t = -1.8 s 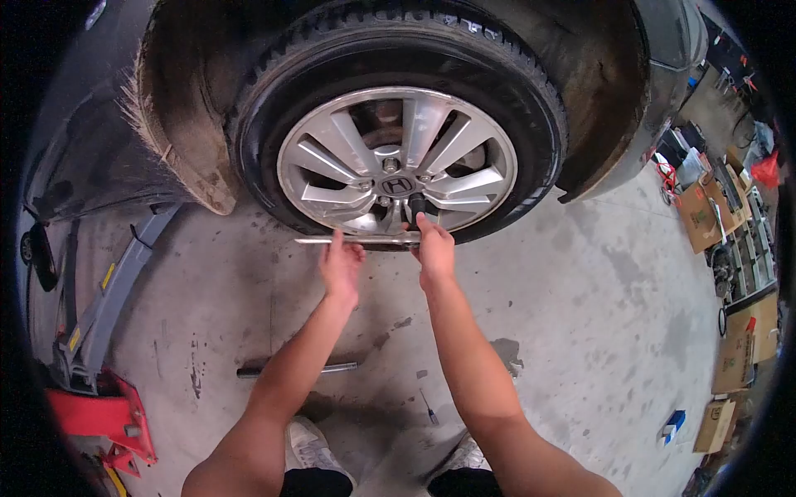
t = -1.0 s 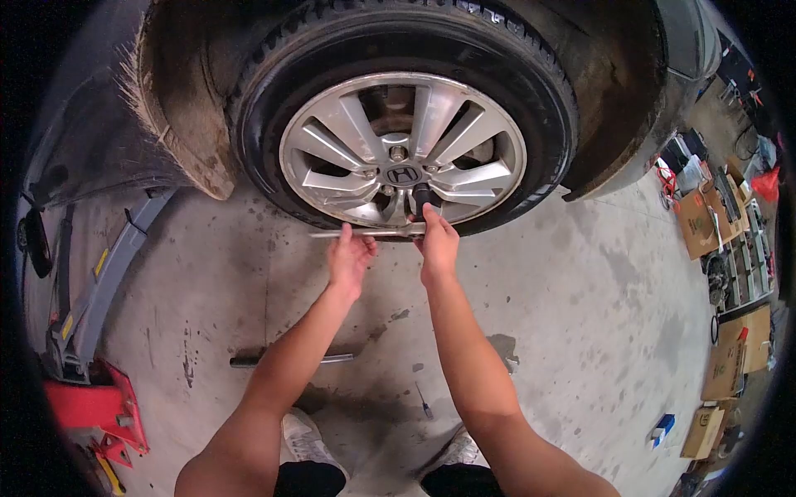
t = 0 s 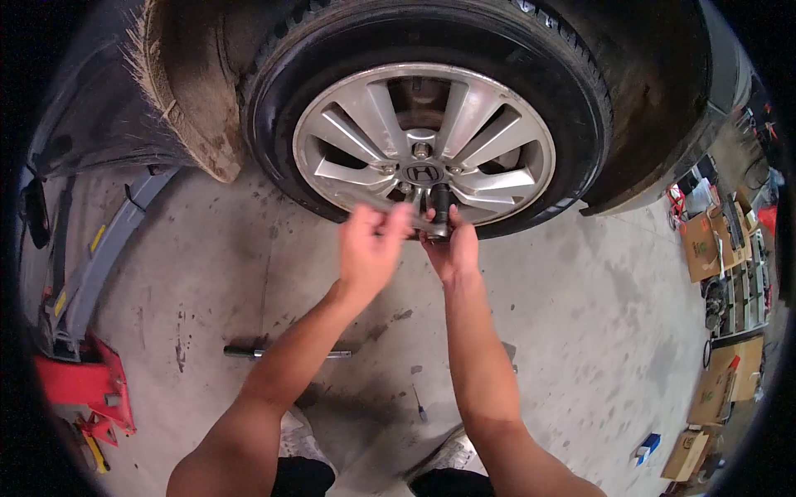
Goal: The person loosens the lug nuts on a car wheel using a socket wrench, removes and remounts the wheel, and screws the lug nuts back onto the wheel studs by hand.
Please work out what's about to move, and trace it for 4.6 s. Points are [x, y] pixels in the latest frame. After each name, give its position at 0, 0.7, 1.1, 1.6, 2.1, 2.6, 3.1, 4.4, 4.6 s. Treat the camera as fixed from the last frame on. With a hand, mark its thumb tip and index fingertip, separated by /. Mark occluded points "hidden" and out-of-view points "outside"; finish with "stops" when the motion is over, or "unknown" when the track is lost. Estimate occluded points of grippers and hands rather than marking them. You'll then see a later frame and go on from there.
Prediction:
chrome ratchet wrench with black socket: [393, 212] [390, 231] [432, 197] [383, 218] [385, 206] [386, 207] [382, 224] [388, 194] [402, 191]
left hand: [405, 211]/[394, 209] [367, 223]/[376, 227] [433, 200]/[416, 200] [353, 203]/[364, 210] [387, 190]/[388, 197] [382, 189]/[385, 203] [360, 206]/[371, 218] [393, 178]/[390, 188] [422, 187]/[415, 187]
right hand: [454, 206]/[435, 202] [444, 199]/[432, 204] [454, 205]/[444, 214] [451, 201]/[445, 216] [449, 204]/[439, 217] [452, 204]/[437, 211] [441, 206]/[439, 220] [446, 207]/[434, 226] [452, 206]/[439, 217]

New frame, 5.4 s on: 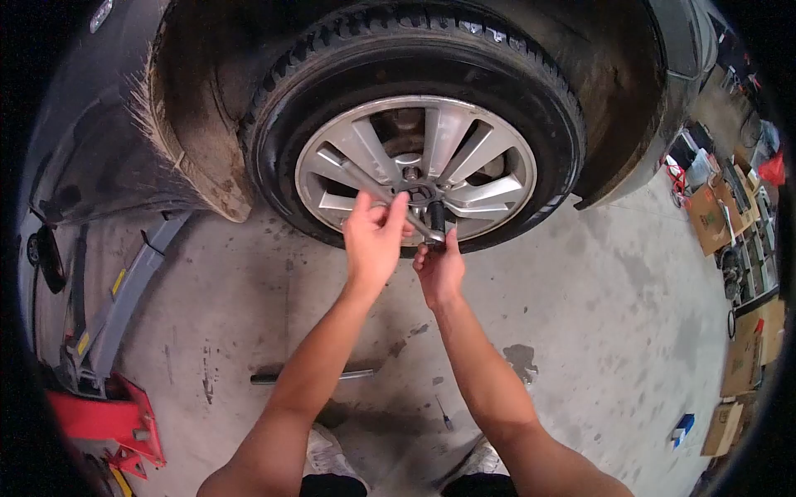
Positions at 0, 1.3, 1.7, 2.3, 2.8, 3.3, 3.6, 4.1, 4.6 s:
chrome ratchet wrench with black socket: [398, 207] [367, 267] [349, 249] [356, 246] [321, 212] [356, 243] [322, 209] [352, 239] [355, 210]
left hand: [401, 195]/[394, 195] [345, 251]/[348, 258] [324, 240]/[328, 251] [335, 243]/[341, 251] [312, 197]/[310, 205] [330, 237]/[341, 246] [311, 197]/[312, 204] [325, 231]/[336, 241] [350, 194]/[341, 195]
right hand: [455, 231]/[427, 236] [424, 246]/[419, 264] [377, 224]/[389, 240] [366, 220]/[384, 234] [394, 206]/[378, 231] [386, 205]/[382, 239] [396, 209]/[389, 237] [395, 210]/[377, 218] [397, 209]/[380, 210]

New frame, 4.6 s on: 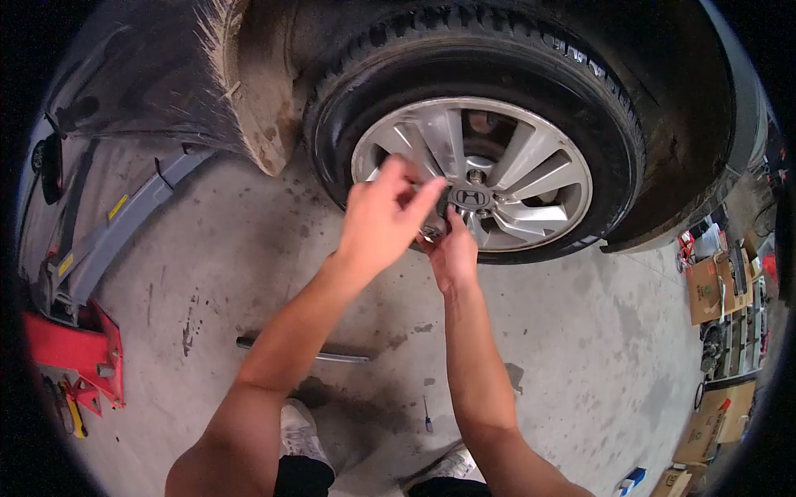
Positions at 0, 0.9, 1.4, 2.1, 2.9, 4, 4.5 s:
chrome ratchet wrench with black socket: [417, 199] [374, 201] [375, 195] [379, 214] [374, 202] [389, 187] [377, 202]
left hand: [429, 183]/[415, 180] [368, 183]/[368, 191] [370, 177]/[370, 189] [350, 196]/[365, 209] [355, 180]/[365, 196] [396, 173]/[395, 183] [358, 179]/[366, 194]
right hand: [451, 208]/[433, 204] [450, 211]/[442, 209] [450, 205]/[433, 205] [455, 210]/[436, 213] [446, 212]/[432, 216] [448, 216]/[432, 219] [449, 221]/[434, 226]

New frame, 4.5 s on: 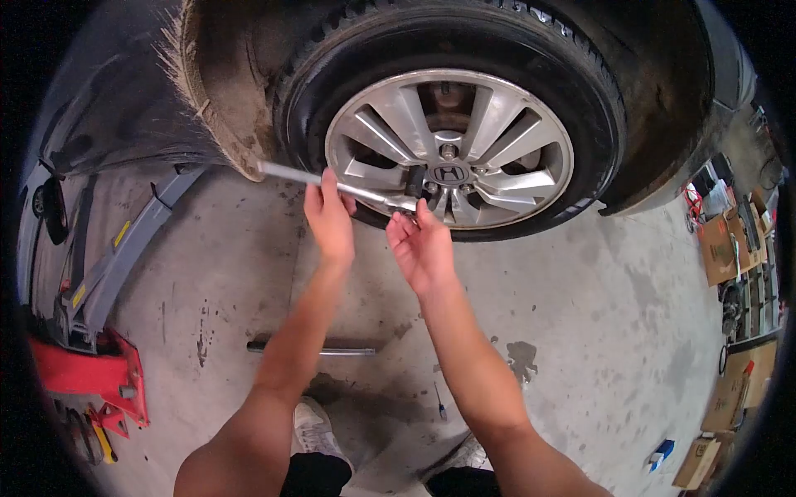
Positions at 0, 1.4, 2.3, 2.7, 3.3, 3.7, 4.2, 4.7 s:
chrome ratchet wrench with black socket: [351, 190] [370, 212] [353, 201] [350, 193] [364, 166] [387, 212] [358, 167] [349, 198]
left hand: [328, 170]/[338, 184] [353, 203]/[367, 213] [333, 186]/[351, 197] [338, 177]/[354, 187] [376, 160]/[370, 185] [370, 206]/[375, 225] [375, 156]/[373, 188] [339, 179]/[350, 200]
right hand: [426, 200]/[412, 206] [415, 197]/[408, 206] [421, 196]/[404, 203] [423, 195]/[406, 205] [430, 195]/[404, 202] [402, 196]/[419, 207] [432, 192]/[403, 199] [424, 193]/[408, 205]

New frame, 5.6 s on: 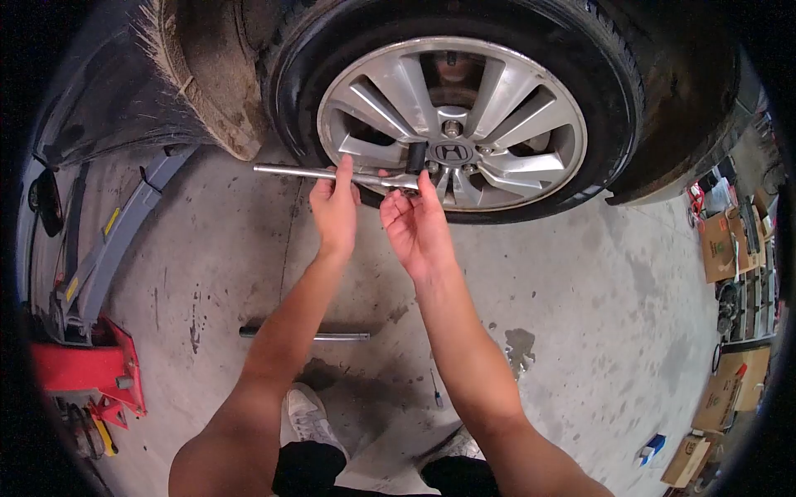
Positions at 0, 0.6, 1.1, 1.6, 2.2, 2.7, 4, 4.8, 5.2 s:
chrome ratchet wrench with black socket: [346, 176] [365, 191] [374, 223] [404, 188] [369, 153] [376, 124] [399, 181] [399, 181] [366, 140]
left hand: [341, 159]/[350, 178] [348, 178]/[360, 202] [357, 212]/[365, 232] [388, 175]/[397, 199] [369, 134]/[378, 168] [376, 122]/[382, 153] [388, 171]/[399, 182] [393, 175]/[399, 186] [363, 120]/[365, 128]
right hand: [430, 168]/[401, 176] [422, 169]/[408, 187] [406, 187]/[395, 206] [450, 142]/[435, 168] [456, 144]/[441, 162] [450, 152]/[436, 174] [447, 156]/[435, 175] [437, 165]/[446, 173] [460, 161]/[429, 169]

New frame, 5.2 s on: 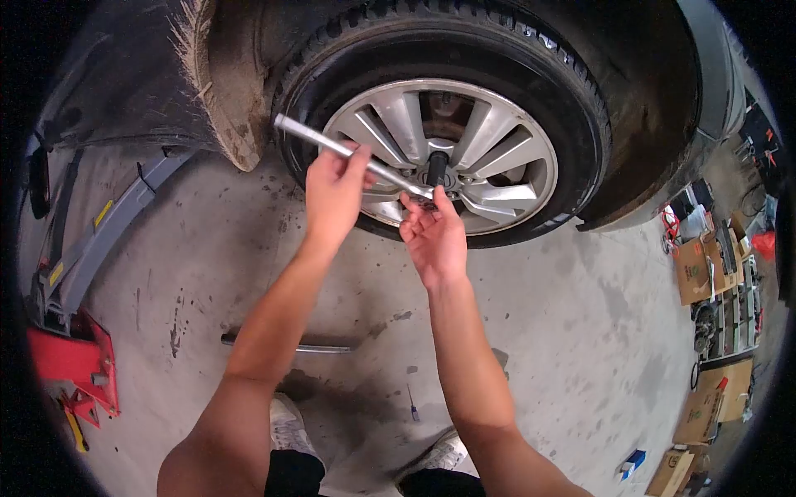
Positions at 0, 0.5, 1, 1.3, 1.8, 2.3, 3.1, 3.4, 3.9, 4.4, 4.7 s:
chrome ratchet wrench with black socket: [366, 163] [365, 166] [402, 211] [367, 168] [402, 208] [388, 202] [372, 246] [375, 233] [396, 188] [378, 227] [388, 187]
left hand: [365, 145]/[365, 153] [357, 149]/[361, 164] [375, 209]/[381, 222] [354, 153]/[357, 170] [381, 210]/[392, 219] [364, 196]/[367, 219] [356, 241]/[364, 249] [361, 228]/[370, 234] [393, 200]/[383, 198] [360, 223]/[369, 229] [388, 188]/[378, 192]
right hand: [445, 187]/[418, 193] [447, 191]/[416, 197] [421, 191]/[430, 211] [455, 189]/[423, 196] [423, 189]/[419, 207] [436, 185]/[410, 206] [402, 213]/[397, 228] [403, 200]/[402, 218] [410, 198]/[397, 206] [405, 195]/[397, 208] [416, 200]/[406, 212]

